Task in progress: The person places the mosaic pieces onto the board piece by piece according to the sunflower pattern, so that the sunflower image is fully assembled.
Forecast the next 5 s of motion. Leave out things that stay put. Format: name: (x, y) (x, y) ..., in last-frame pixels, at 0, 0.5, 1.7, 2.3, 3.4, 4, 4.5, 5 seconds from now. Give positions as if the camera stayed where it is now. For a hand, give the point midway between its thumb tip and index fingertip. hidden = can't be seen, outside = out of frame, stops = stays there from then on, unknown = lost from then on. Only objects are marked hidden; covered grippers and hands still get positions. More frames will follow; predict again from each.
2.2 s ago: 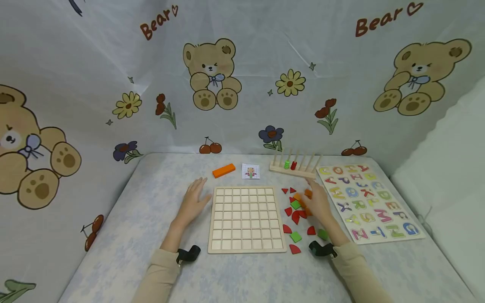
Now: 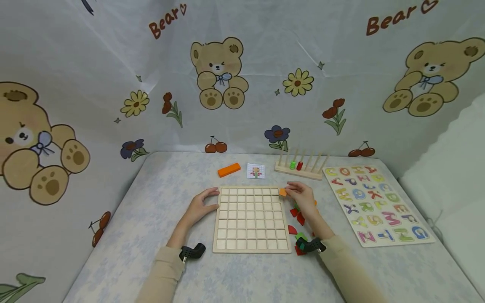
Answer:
orange square tile: (283, 192) (256, 195) (250, 198) stops
red triangle tile: (290, 191) (290, 191) (290, 191) hidden (279, 191) (260, 198) stops
right hand: (290, 186) (262, 188) (255, 191) (293, 184) (282, 188) (263, 193) stops

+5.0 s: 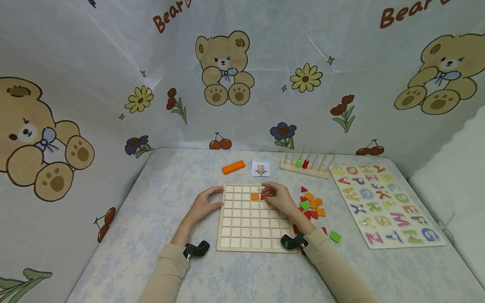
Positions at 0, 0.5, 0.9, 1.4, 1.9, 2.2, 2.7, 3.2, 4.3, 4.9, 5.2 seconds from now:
red triangle tile: (304, 189) (304, 189) (304, 189) (300, 188) (295, 188) (278, 189) (252, 192) (247, 195) stops
right hand: (266, 191) (292, 184) (307, 184) (304, 185) (298, 186) (281, 185) (256, 188) (249, 192) (248, 192) (270, 186) (290, 187)

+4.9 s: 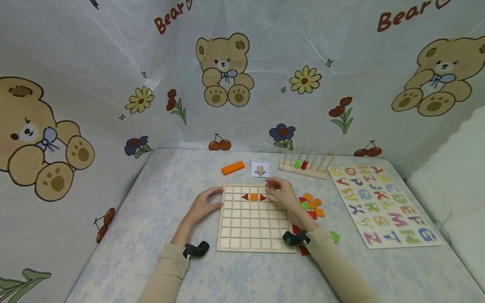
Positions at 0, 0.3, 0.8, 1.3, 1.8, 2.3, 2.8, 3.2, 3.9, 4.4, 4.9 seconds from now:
orange round tile: (317, 202) (317, 202) (317, 202) (318, 202) (316, 199) (299, 196) (266, 199) (256, 203) stops
right hand: (269, 186) (289, 187) (318, 194) (320, 197) (320, 196) (301, 194) (267, 198) (257, 203) (257, 202) (273, 194) (305, 191)

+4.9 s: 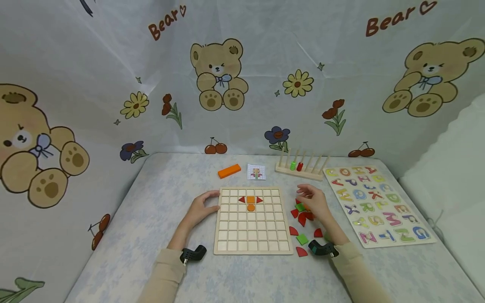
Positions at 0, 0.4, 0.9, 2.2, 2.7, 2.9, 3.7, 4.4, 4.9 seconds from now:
orange square tile: (304, 198) (304, 198) (304, 198) (262, 202) (260, 207) stops
right hand: (301, 192) (308, 194) (308, 195) (266, 200) (262, 204) (262, 204) (294, 197) (310, 202) (314, 202)

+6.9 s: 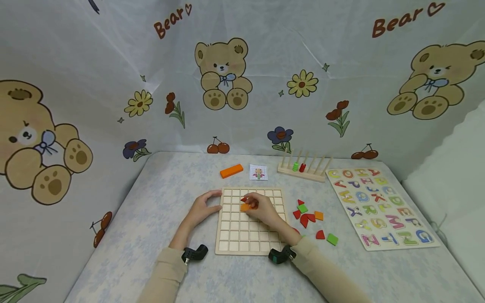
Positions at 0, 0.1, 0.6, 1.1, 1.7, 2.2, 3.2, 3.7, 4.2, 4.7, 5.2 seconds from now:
orange square tile: (319, 215) (319, 215) (319, 215) (319, 215) hidden hidden (320, 216) (315, 212) (281, 207) (255, 214) (254, 216)
right hand: (247, 205) (246, 205) (249, 203) (272, 199) (308, 206) (314, 214) (322, 213) (316, 210) (281, 206) (254, 213) (254, 214)

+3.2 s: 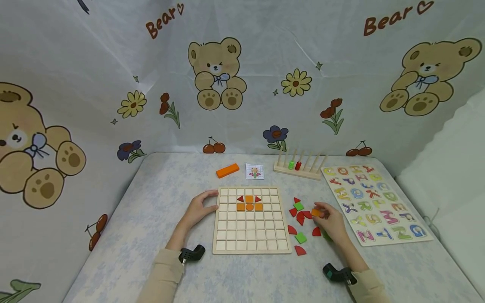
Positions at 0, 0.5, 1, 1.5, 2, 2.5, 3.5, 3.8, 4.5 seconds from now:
orange square tile: (316, 213) (311, 210) (278, 206) (251, 213) stops
right hand: (317, 210) (311, 207) (278, 204) (250, 212) (251, 213) (259, 210) (308, 219) (306, 220) (299, 223)

